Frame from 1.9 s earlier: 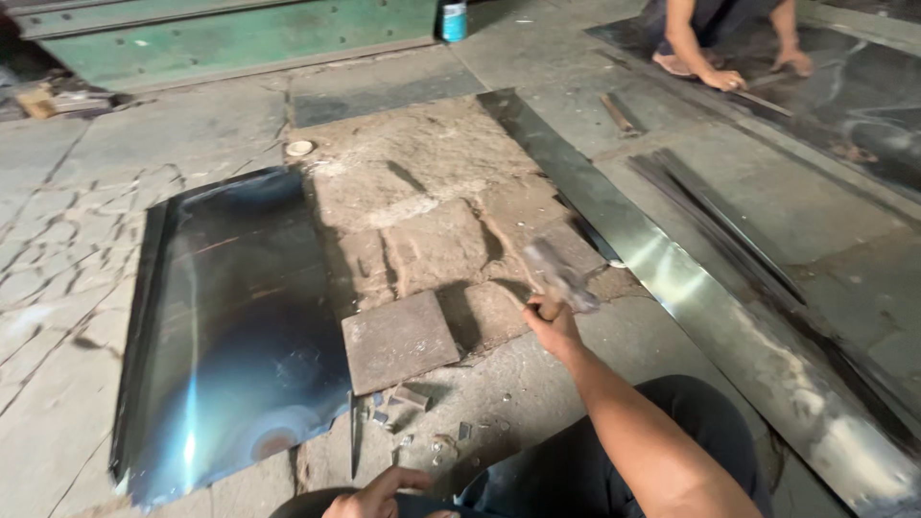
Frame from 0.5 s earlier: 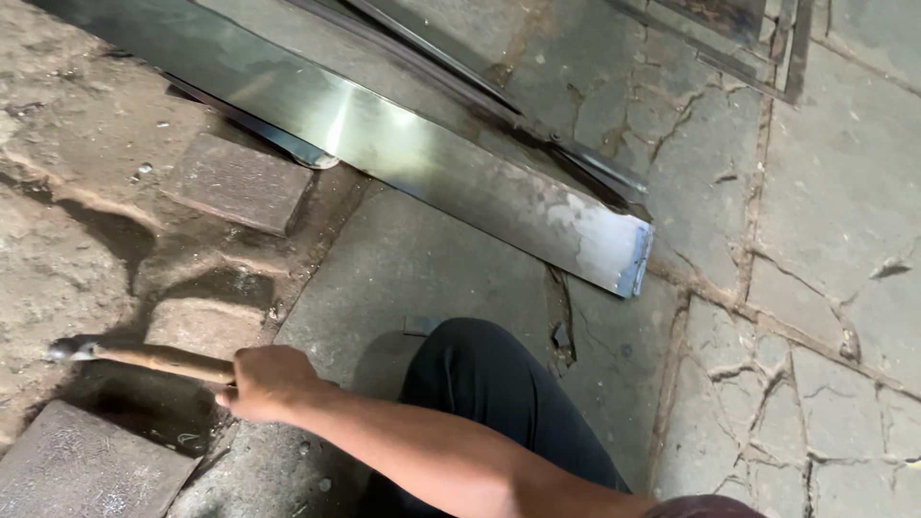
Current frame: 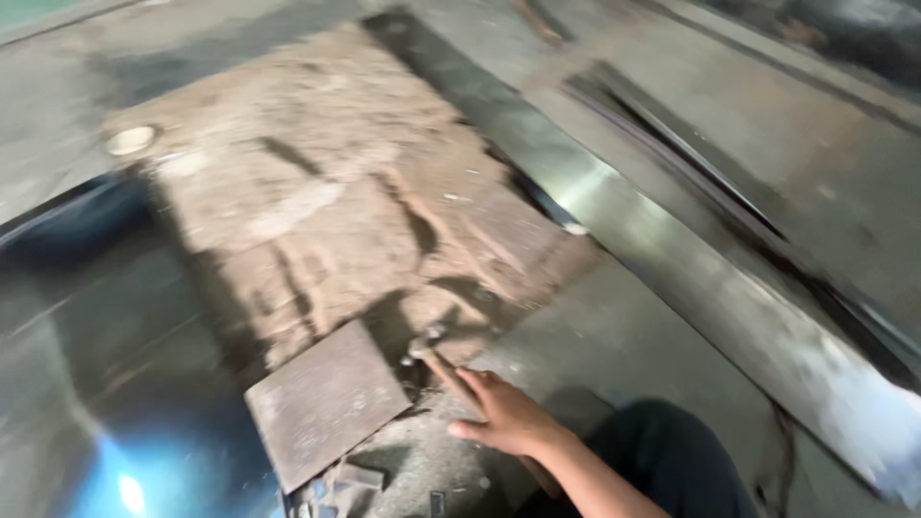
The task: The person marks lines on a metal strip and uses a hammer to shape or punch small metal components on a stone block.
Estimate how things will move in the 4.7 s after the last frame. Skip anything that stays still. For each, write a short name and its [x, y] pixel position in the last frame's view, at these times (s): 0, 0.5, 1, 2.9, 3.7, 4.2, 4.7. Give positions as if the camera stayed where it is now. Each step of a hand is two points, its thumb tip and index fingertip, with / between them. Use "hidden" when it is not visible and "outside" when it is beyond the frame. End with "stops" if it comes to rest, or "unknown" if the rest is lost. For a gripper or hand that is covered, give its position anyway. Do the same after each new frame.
wooden-handled ball-peen hammer: [463, 391] [443, 367] stops
narrow metal strip: hidden hidden hidden hidden [308, 359] [200, 340] [264, 388]
thin white-tipped marking stick: hidden hidden hidden [524, 184] [448, 295] [384, 387] [399, 318]
left hand: [525, 467]/[515, 448] [584, 478]/[571, 464] outside/[601, 469] [580, 501]/[560, 482] [320, 378]/[317, 354] [270, 355]/[270, 357] [237, 369]/[313, 367]
right hand: [452, 428]/[458, 363] [482, 271]/[481, 268] [511, 279]/[518, 281] [529, 174]/[525, 179] [421, 411]/[410, 391] [395, 389]/[390, 382] [412, 318]/[414, 318]

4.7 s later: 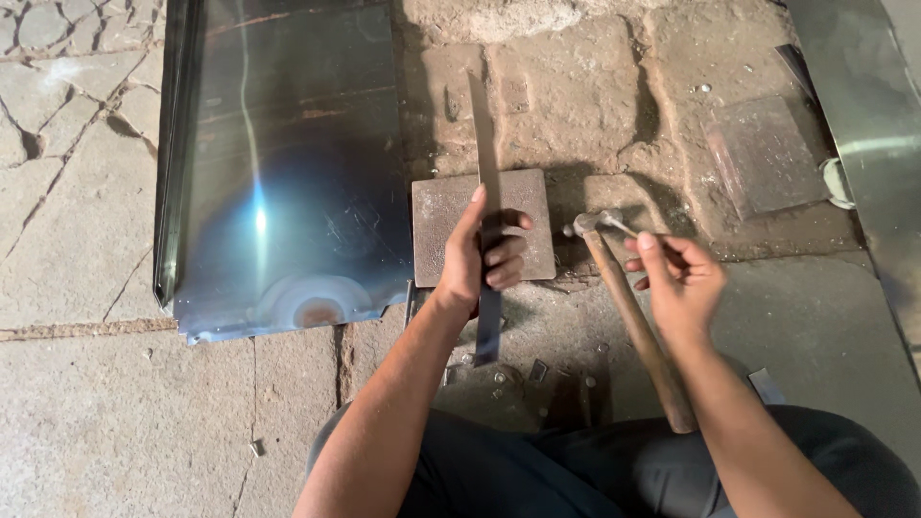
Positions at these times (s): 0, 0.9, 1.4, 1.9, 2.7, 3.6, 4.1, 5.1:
narrow metal strip: [488, 216] [494, 257] [516, 234] [519, 229] [513, 226] [517, 231] [529, 235] [557, 256]
thin white-tipped marking stick: [627, 230] [593, 257] [561, 272] [531, 249] [537, 231] [566, 280] [587, 231] [644, 198]
left hand: [479, 184]/[536, 226] [504, 264]/[489, 229] [517, 278]/[507, 205] [523, 304]/[518, 214] [519, 310]/[514, 212] [525, 310]/[516, 207] [527, 257]/[518, 208] [492, 257]/[493, 236]
right hand: [645, 240]/[642, 239] [610, 257]/[611, 260] [574, 273]/[573, 264] [530, 259]/[528, 249] [538, 237]/[536, 227] [572, 289]/[569, 279] [587, 235]/[589, 225] [648, 210]/[650, 195]

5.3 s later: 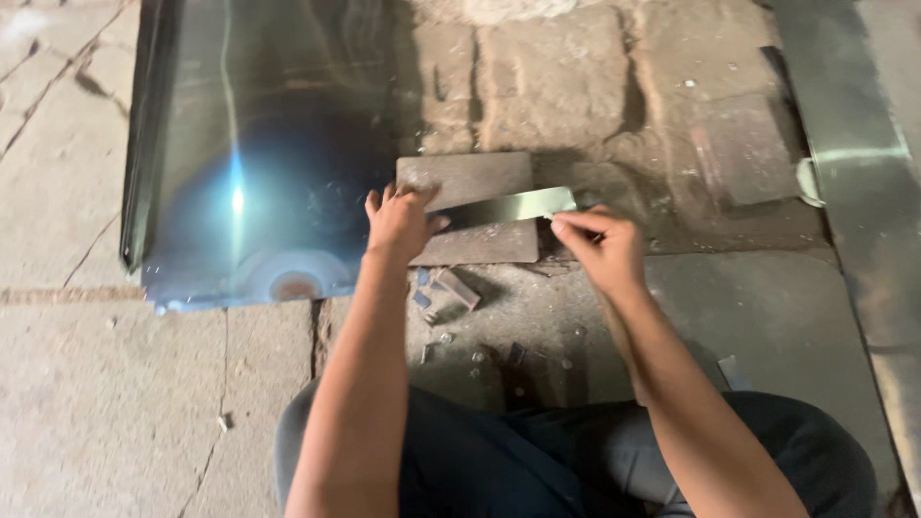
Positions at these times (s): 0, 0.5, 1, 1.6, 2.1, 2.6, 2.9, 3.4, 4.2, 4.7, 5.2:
thin white-tipped marking stick: [558, 220] [518, 216] [531, 218] [546, 221] [534, 206] [558, 204] [507, 229] [530, 213] [534, 211] [537, 207] [544, 206]
left hand: [439, 220]/[434, 177] [502, 272]/[482, 206] [499, 280]/[487, 207] [496, 278]/[481, 206] [498, 279]/[482, 205] [495, 282]/[482, 207] [494, 284]/[481, 208] [493, 285]/[481, 208] stops
right hand: [559, 226]/[561, 210] [522, 227]/[518, 215] [531, 215]/[532, 218] [552, 197]/[552, 209] [535, 216]/[528, 217] [555, 207]/[553, 204] [510, 238]/[505, 234] [528, 230]/[526, 224] [530, 220]/[529, 230] [536, 224]/[532, 221] [545, 226]/[535, 216]

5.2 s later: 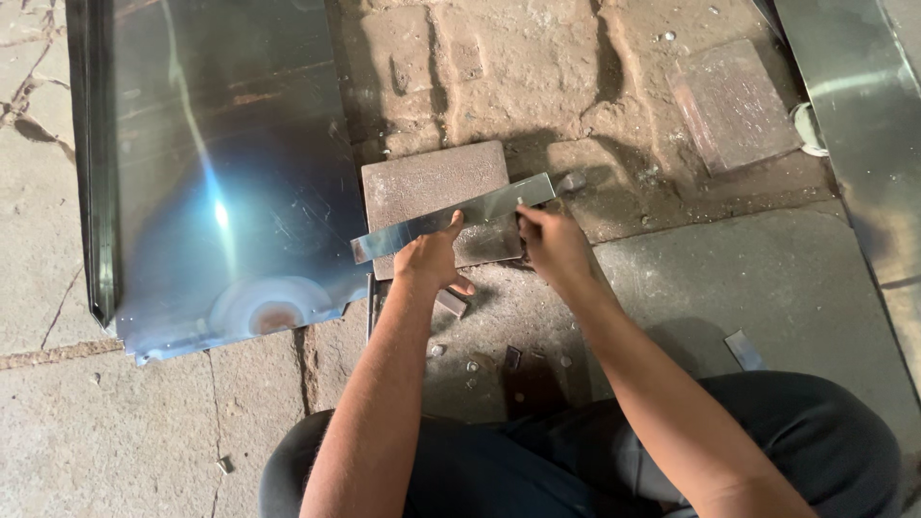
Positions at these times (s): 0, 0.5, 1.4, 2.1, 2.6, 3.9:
narrow metal strip: [453, 217] [452, 217] [453, 223] [475, 246] stops
thin white-tipped marking stick: [521, 204] [514, 209] [534, 189] [501, 244] [493, 247] [515, 228]
left hand: [472, 297]/[459, 209] [473, 297]/[460, 211] [476, 294]/[462, 213] [470, 261]/[423, 173] [469, 262]/[423, 178] [469, 261]/[407, 179]
right hand: [524, 226]/[514, 215] [521, 223]/[515, 215] [535, 205]/[530, 188] [490, 249]/[494, 243] [489, 250]/[490, 244] [513, 231]/[515, 225]

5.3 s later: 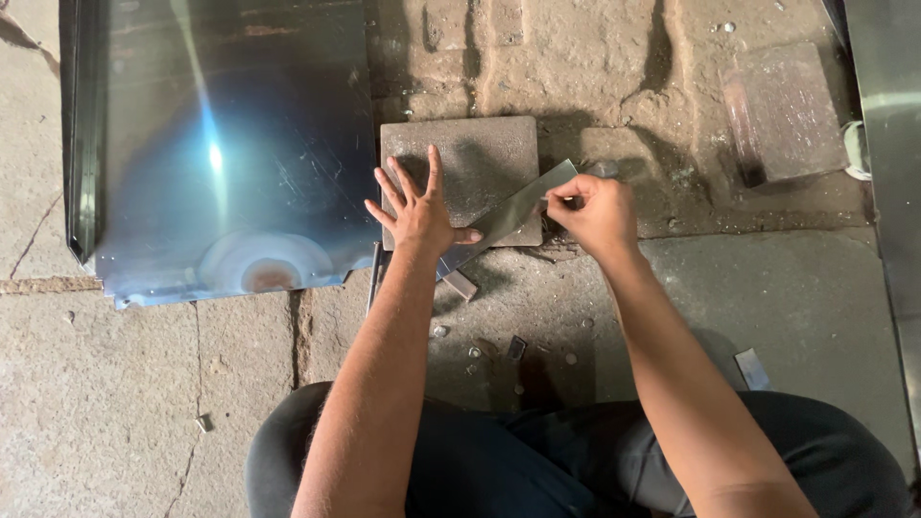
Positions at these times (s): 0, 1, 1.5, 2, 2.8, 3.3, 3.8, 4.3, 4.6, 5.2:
narrow metal strip: [495, 224] [502, 221] [501, 219] [502, 221] [496, 202] [502, 198] [496, 195] [500, 191] [499, 192] [490, 189]
thin white-tipped marking stick: [555, 199] [564, 201] [565, 188] [568, 183] [502, 227] [492, 216] [496, 195] [509, 211] [509, 185] [628, 162]
left hand: [482, 246]/[430, 148] [480, 248]/[436, 154] [480, 248]/[437, 155] [481, 248]/[437, 154] [466, 198]/[408, 128] [464, 222]/[397, 140] [461, 220]/[396, 142] [461, 218]/[395, 139] [460, 218]/[395, 140] [453, 217]/[391, 138]
right hand: [552, 202]/[553, 200] [562, 201]/[564, 196] [568, 194]/[570, 188] [569, 183]/[570, 179] [505, 227]/[511, 202] [493, 215]/[493, 191] [496, 199]/[501, 189] [508, 208]/[505, 202] [505, 189]/[505, 182] [630, 163]/[642, 155]

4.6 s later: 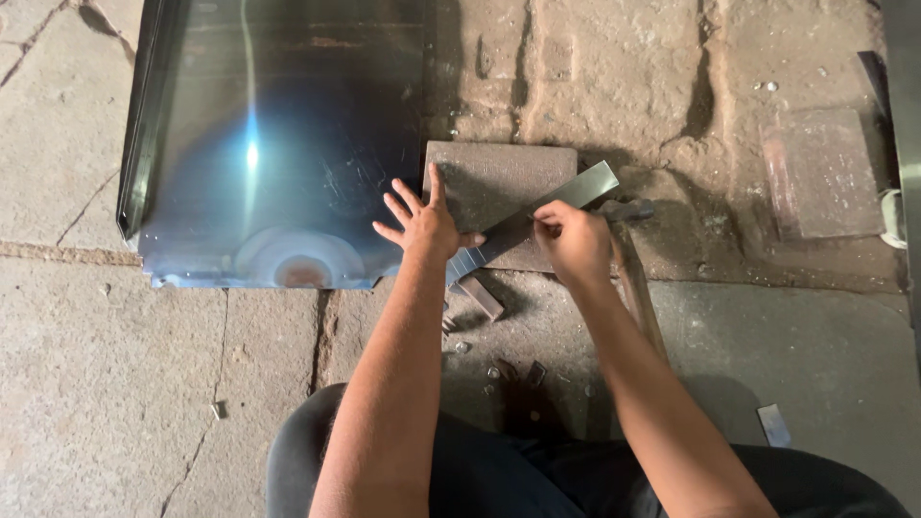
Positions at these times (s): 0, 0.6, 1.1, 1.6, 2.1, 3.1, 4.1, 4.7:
narrow metal strip: [527, 224] [516, 218] [523, 214] [611, 297] [579, 276] [537, 200] [684, 155] [641, 149]
thin white-tipped marking stick: [538, 219] [660, 208] [694, 261] [726, 312] stops
left hand: [485, 246]/[429, 164] [478, 244]/[425, 162] [494, 277]/[476, 241] [562, 322]/[566, 311] [534, 304]/[501, 284] [528, 228]/[556, 248] [446, 207]/[513, 220] [430, 222]/[499, 250]
right hand: [533, 223]/[535, 215] [662, 209]/[676, 202] [707, 305]/[746, 279] [675, 329]/[678, 280] [657, 297]/[658, 291] [601, 392]/[594, 332] [791, 244]/[828, 240] outside/[917, 273]

